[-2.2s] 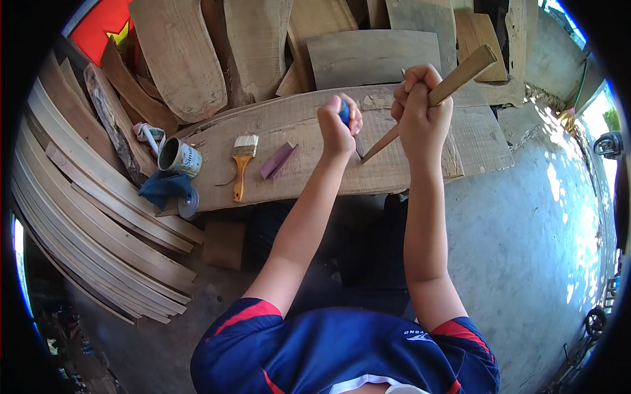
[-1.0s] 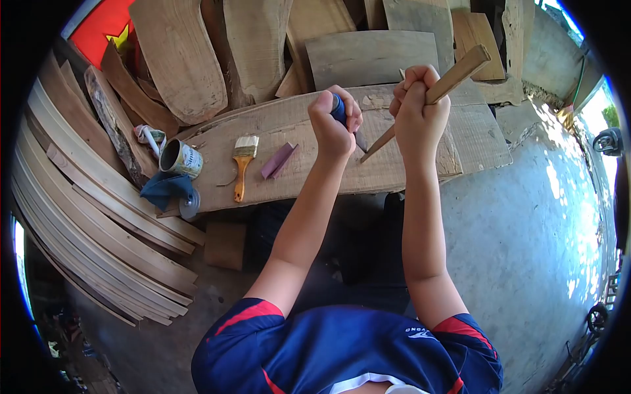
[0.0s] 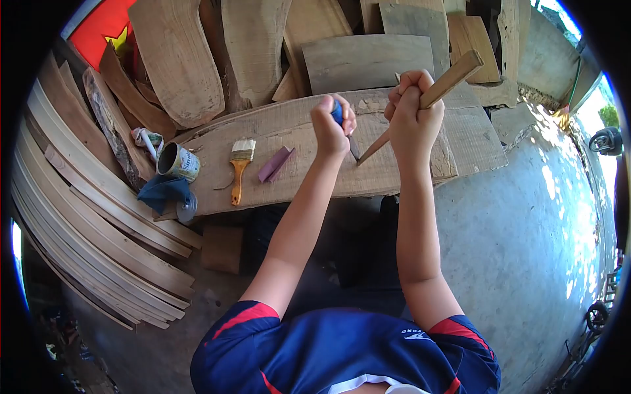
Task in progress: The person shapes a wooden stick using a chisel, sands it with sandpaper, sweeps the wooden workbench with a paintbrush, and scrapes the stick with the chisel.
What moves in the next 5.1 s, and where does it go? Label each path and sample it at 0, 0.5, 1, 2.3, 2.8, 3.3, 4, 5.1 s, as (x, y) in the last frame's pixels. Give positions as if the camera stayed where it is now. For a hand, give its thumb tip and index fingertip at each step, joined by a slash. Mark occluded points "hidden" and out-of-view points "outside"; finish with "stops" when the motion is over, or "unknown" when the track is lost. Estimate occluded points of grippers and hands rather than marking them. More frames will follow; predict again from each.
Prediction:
blue-handled chisel: (345, 128) (356, 124) (342, 129) (346, 129) (339, 131) (337, 134) (352, 125) (344, 150)
thin wooden stick: (418, 108) (414, 110) (418, 111) (413, 108) (418, 110) (422, 119) (435, 128) (428, 129)
left hand: (325, 94)/(341, 115) (347, 101)/(359, 123) (317, 92)/(338, 113) (333, 100)/(348, 122) (310, 97)/(333, 116) (300, 104)/(331, 120) (331, 94)/(355, 116) (324, 120)/(343, 139)
right hand: (412, 87)/(400, 90) (409, 86)/(398, 89) (416, 86)/(406, 91) (410, 84)/(399, 90) (417, 88)/(405, 90) (423, 97)/(415, 94) (442, 106)/(432, 103) (428, 105)/(419, 108)

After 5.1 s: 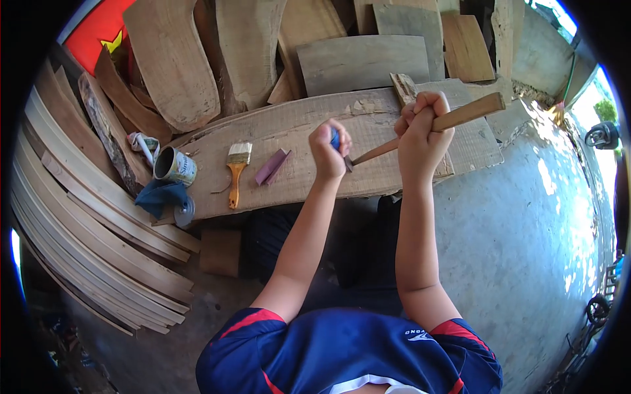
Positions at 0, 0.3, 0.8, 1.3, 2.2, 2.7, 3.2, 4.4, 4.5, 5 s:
blue-handled chisel: (341, 152) (314, 188) (296, 216) (268, 192) (323, 151) (329, 152) (323, 142) (332, 134) (339, 138) (327, 133)
thin wooden stick: (424, 129) (420, 147) (406, 118) (399, 218) (399, 219) (399, 220) (400, 217) (399, 216) (397, 220) (394, 215)
left hand: (321, 122)/(339, 141) (293, 178)/(296, 186) (269, 219)/(279, 216) (225, 184)/(260, 183) (305, 118)/(322, 140) (320, 119)/(331, 144) (304, 101)/(323, 131) (323, 103)/(337, 133) (333, 115)/(343, 141) (317, 105)/(333, 135)
right hand: (423, 105)/(415, 109) (413, 121)/(407, 128) (377, 149)/(380, 140) (392, 213)/(410, 231) (392, 215)/(409, 237) (393, 214)/(408, 236) (398, 214)/(412, 237) (394, 211)/(407, 234) (390, 214)/(405, 235) (388, 208)/(401, 233)

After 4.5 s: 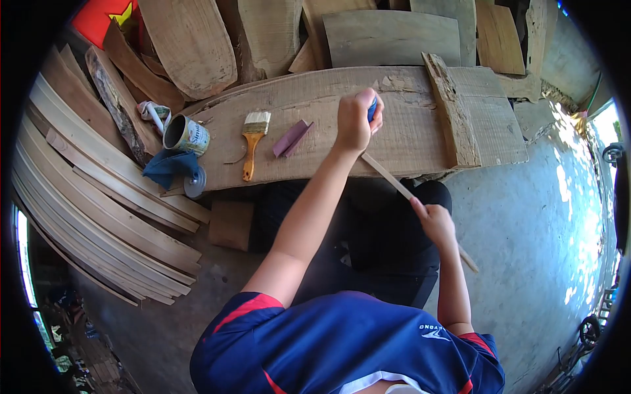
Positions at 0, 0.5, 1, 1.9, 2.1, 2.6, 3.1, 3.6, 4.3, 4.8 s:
blue-handled chisel: (371, 114) (362, 107) (357, 103) (379, 118) (363, 107) (370, 114) (339, 146) (317, 172) (305, 144) (336, 129)
left hand: (366, 88)/(374, 118) (353, 75)/(367, 111) (344, 66)/(366, 106) (375, 93)/(379, 123) (348, 72)/(368, 112) (369, 89)/(376, 125) (320, 131)/(344, 143) (281, 176)/(296, 172) (257, 115)/(291, 129) (319, 88)/(332, 114)
right hand: (414, 199)/(425, 222) (412, 194)/(423, 220) (417, 192)/(424, 219) (411, 198)/(420, 223) (416, 194)/(424, 222) (414, 199)/(424, 225) (407, 203)/(418, 227) (414, 211)/(423, 226) (414, 201)/(430, 212) (413, 200)/(431, 211)

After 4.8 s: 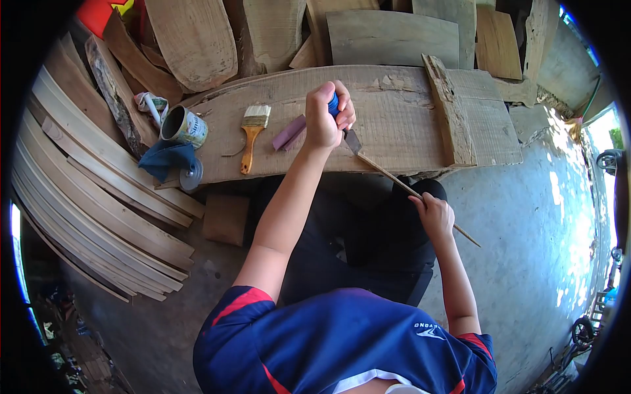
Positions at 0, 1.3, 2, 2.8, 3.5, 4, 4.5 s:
blue-handled chisel: (342, 122) (359, 120) (351, 121) (339, 118) (351, 116) (360, 106) (354, 99)
thin wooden stick: (419, 197) (418, 202) (419, 200) (409, 199) (399, 205) stops
left hand: (328, 81)/(338, 108) (356, 76)/(361, 101) (344, 78)/(351, 104) (348, 83)/(345, 109) (351, 75)/(355, 103) (362, 84)/(365, 110) (374, 83)/(366, 109)
right hand: (411, 197)/(428, 208) (411, 200)/(426, 211) (408, 196)/(424, 209) (403, 197)/(417, 208) (399, 205)/(404, 217) (394, 208)/(398, 222) (396, 205)/(404, 217)

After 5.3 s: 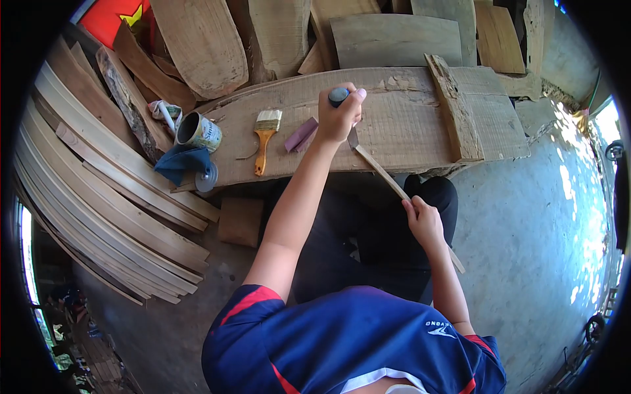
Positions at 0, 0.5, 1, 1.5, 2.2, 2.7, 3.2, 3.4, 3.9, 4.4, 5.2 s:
blue-handled chisel: (346, 116) (352, 115) (343, 112) (334, 111) (349, 110) (356, 108) (359, 111) (354, 88) (361, 101) (351, 107) (337, 86)
left hand: (363, 90)/(353, 108) (368, 88)/(361, 105) (347, 74)/(337, 90) (328, 67)/(322, 85) (367, 88)/(355, 104) (376, 81)/(366, 95) (375, 89)/(371, 102) (380, 71)/(371, 91) (380, 95)/(371, 114) (372, 101)/(364, 118) (363, 74)/(357, 97)

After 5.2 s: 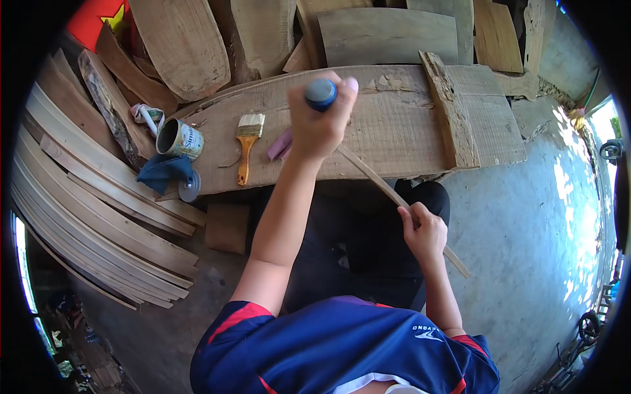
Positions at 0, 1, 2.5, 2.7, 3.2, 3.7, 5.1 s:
blue-handled chisel: (320, 98) (288, 152) (339, 126) (330, 114) (340, 122) (325, 133) (354, 131)
thin wooden stick: (406, 208) (407, 210) (415, 204) (421, 201) (418, 206) (410, 198) (409, 210)
left hand: (351, 83)/(344, 110) (259, 124)/(264, 143) (321, 78)/(333, 104) (303, 58)/(323, 91) (323, 71)/(336, 105) (303, 89)/(317, 112) (353, 101)/(357, 125)
right hand: (402, 208)/(415, 221) (402, 208)/(410, 215) (410, 203)/(417, 204) (417, 201)/(424, 204) (415, 204)/(423, 208) (408, 199)/(414, 201) (411, 207)/(414, 229)

